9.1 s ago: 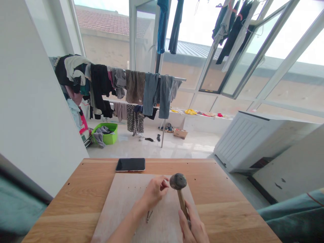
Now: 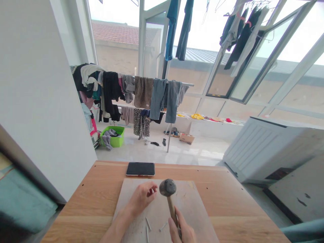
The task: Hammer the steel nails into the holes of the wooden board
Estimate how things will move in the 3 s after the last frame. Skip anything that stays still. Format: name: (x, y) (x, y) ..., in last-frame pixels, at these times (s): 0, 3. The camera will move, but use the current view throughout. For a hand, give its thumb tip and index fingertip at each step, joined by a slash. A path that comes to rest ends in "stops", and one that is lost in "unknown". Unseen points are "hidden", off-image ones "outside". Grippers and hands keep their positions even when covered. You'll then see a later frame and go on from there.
black mallet with wooden handle: (170, 198) (161, 196)
steel nail: (163, 227) (149, 190)
right hand: (171, 218)/(170, 208) (162, 215)/(161, 204)

